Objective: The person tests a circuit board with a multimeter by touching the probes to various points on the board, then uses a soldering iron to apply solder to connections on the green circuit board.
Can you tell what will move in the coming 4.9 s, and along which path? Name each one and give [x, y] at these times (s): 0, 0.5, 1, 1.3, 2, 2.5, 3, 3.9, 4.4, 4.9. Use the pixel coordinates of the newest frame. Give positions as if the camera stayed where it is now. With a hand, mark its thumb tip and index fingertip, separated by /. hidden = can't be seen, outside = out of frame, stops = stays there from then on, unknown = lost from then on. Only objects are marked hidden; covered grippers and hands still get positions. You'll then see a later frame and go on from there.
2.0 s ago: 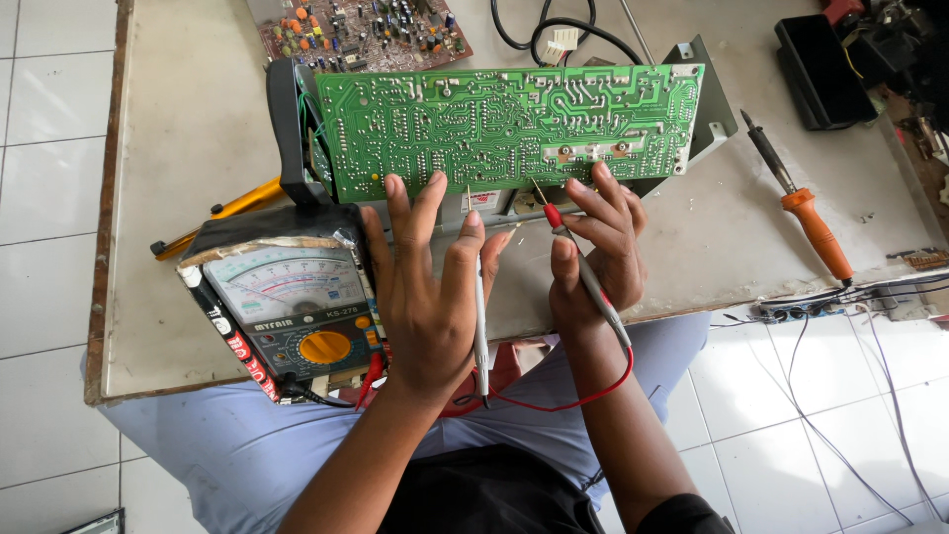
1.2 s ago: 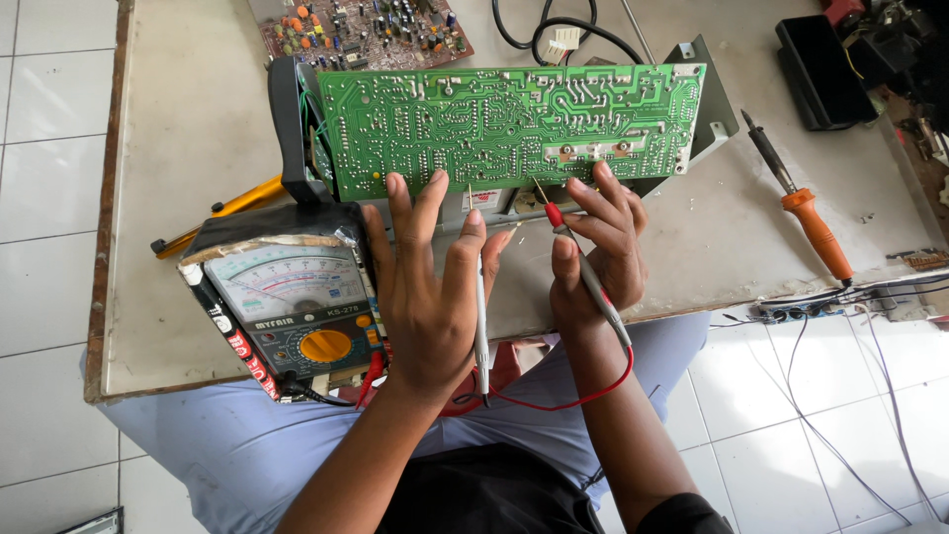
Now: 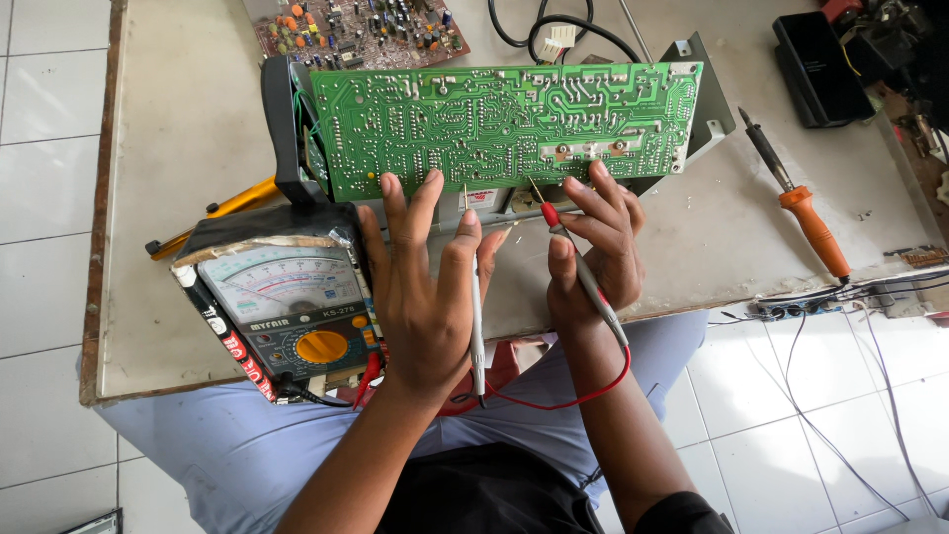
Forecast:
red-tipped grey test probe: [584, 274] [601, 272] [601, 273] [601, 273] [602, 273] [625, 279] [618, 273] [631, 256] [600, 142] [613, 140]
black-tipped light grey test probe: [476, 311] [477, 311] [477, 311] [476, 311] [476, 312] [477, 311] [478, 309] [347, 214] [445, 228] [444, 223]
left hand: [501, 232]/[470, 230] [499, 233]/[470, 234] [499, 233]/[470, 232] [500, 231]/[471, 233] [500, 232]/[471, 231] [500, 229]/[471, 231] [501, 231]/[473, 230] [413, 132]/[379, 104] [478, 128]/[427, 131] [488, 133]/[429, 121]
right hand: [563, 243]/[564, 223] [587, 238]/[587, 219] [587, 233]/[585, 218] [588, 231]/[585, 218] [589, 231]/[587, 216] [624, 236]/[617, 221] [616, 229]/[611, 216] [614, 198]/[638, 198] [541, 80]/[573, 86] [596, 121]/[615, 101]

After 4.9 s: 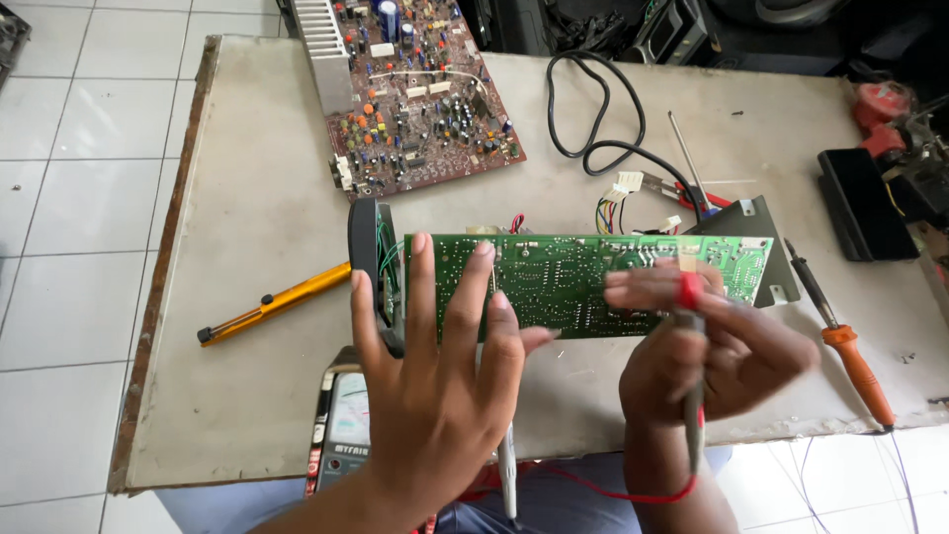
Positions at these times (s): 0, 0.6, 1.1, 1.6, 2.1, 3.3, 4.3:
analog multimeter with orange dial: [356, 433] [341, 502] [305, 478] [219, 395] [240, 369] stops
red-tipped grey test probe: [692, 371] [488, 519] [404, 526] [325, 448] outside [721, 383] [691, 380]
black-tipped light grey test probe: [504, 423] [417, 488] outside outside [160, 514] [460, 421] [461, 428]
left hand: [556, 325]/[499, 312] [464, 365]/[403, 368] [165, 485]/[109, 478] [107, 450]/[113, 425] [94, 498]/[127, 462] [506, 325]/[487, 316] [506, 318]/[485, 311]
right hand: [677, 352]/[695, 323] [425, 517]/[492, 495] [363, 496]/[402, 506] [288, 410]/[316, 448] outside/[342, 501] [673, 364]/[687, 332] [642, 356]/[647, 316]

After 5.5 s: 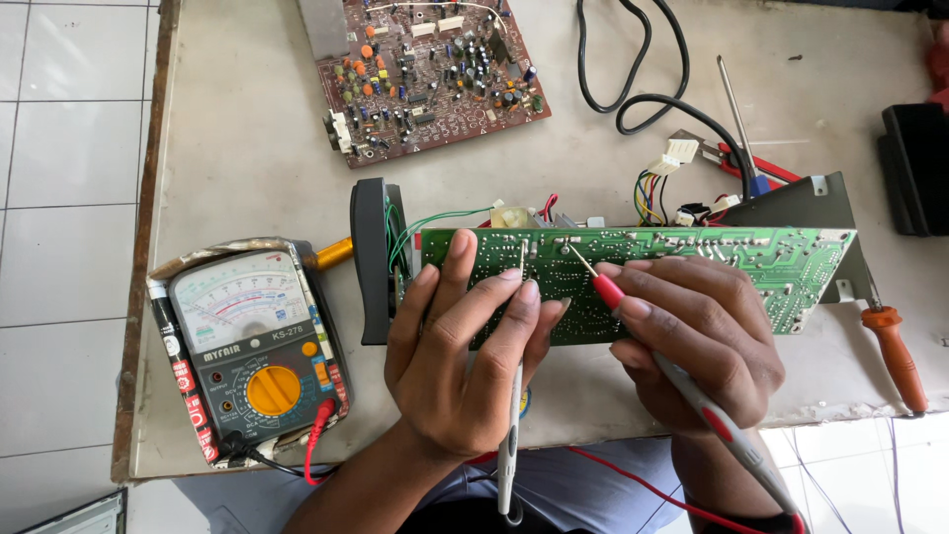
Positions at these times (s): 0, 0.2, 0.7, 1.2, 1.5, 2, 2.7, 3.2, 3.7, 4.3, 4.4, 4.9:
red-tipped grey test probe: [690, 393] [676, 385] [668, 385] [672, 385] [681, 404] [650, 409] [653, 384] [661, 389] [707, 397] [665, 383] [665, 382] [677, 385]
black-tipped light grey test probe: [513, 415] [515, 415] [511, 411] [509, 412] [506, 423] [506, 418] [498, 420] [498, 419] [499, 430] [500, 435] [500, 441] [502, 456]
right hand: [626, 354]/[636, 309] [609, 346]/[614, 301] [601, 339]/[611, 305] [612, 347]/[620, 304] [626, 372]/[631, 322] [590, 376]/[595, 329] [593, 362]/[581, 311] [610, 364]/[605, 316] [662, 371]/[658, 323] [608, 349]/[611, 305] [608, 353]/[611, 306] [627, 355]/[633, 309]

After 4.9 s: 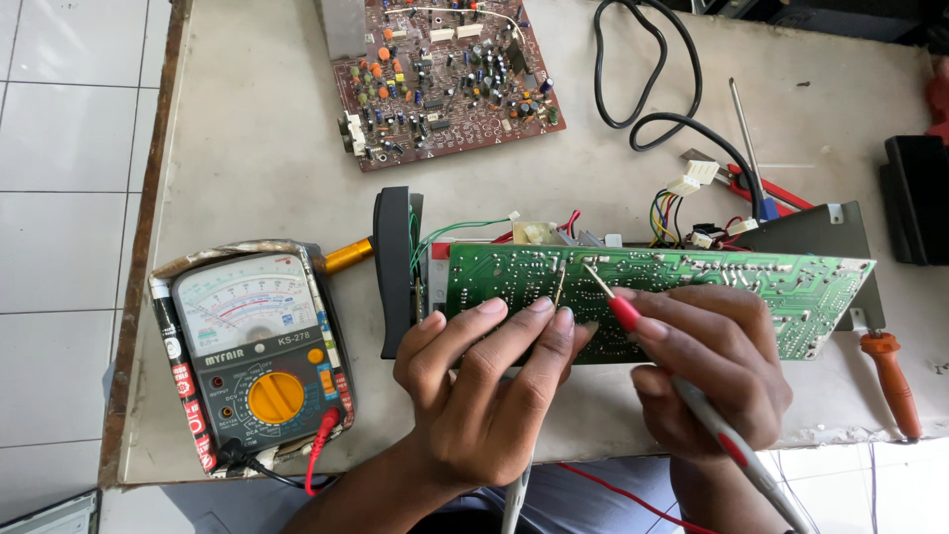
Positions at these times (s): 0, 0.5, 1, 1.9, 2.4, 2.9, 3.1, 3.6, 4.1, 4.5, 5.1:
red-tipped grey test probe: [704, 411] [778, 304] [690, 280] [686, 278] [685, 278] [676, 284] [675, 282] stops
right hand: [653, 378]/[659, 332] [697, 284]/[702, 247] [588, 265]/[592, 268] [577, 263]/[598, 271] [571, 263]/[584, 273] [562, 273]/[573, 273] [564, 273]/[577, 274] [565, 265]/[576, 267] [566, 267]/[572, 264] [564, 265]/[580, 270] [568, 264]/[583, 269]

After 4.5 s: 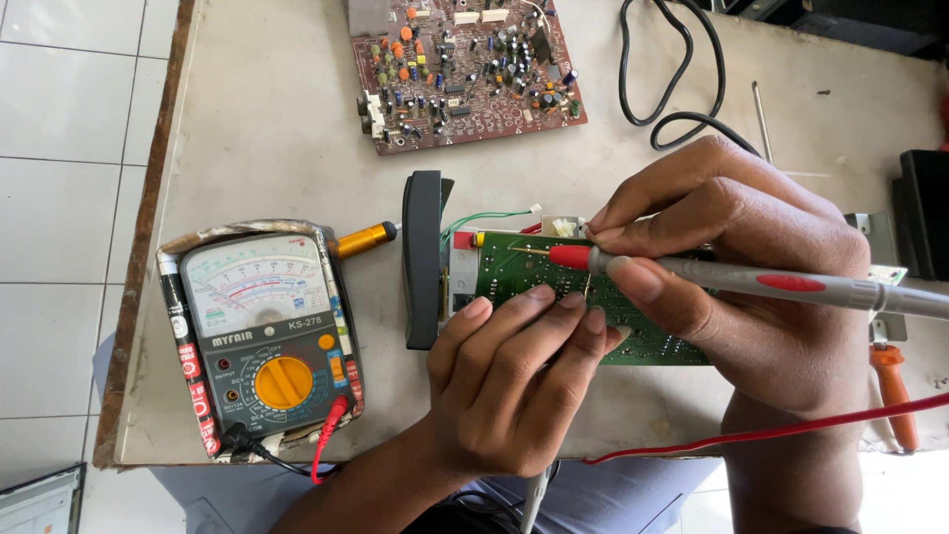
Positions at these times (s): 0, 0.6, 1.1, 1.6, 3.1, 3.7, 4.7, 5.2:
red-tipped grey test probe: [740, 277] [741, 277] [742, 277] outside outside [710, 487] [685, 440] [670, 426]
black-tipped light grey test probe: [540, 484] [537, 482] [537, 484] [539, 475] outside [429, 491] [438, 427] [440, 429]
left hand: [612, 333]/[599, 321] [611, 333]/[601, 321] [610, 333]/[600, 321] [618, 375]/[597, 382] outside [512, 392]/[482, 412] [518, 339]/[481, 359] [520, 342]/[482, 361]
right hand: [617, 258]/[628, 264] [620, 258]/[632, 264] [622, 256]/[634, 266] outside/[904, 476] outside [680, 422]/[694, 402] [646, 379]/[649, 366] [623, 368]/[633, 346]

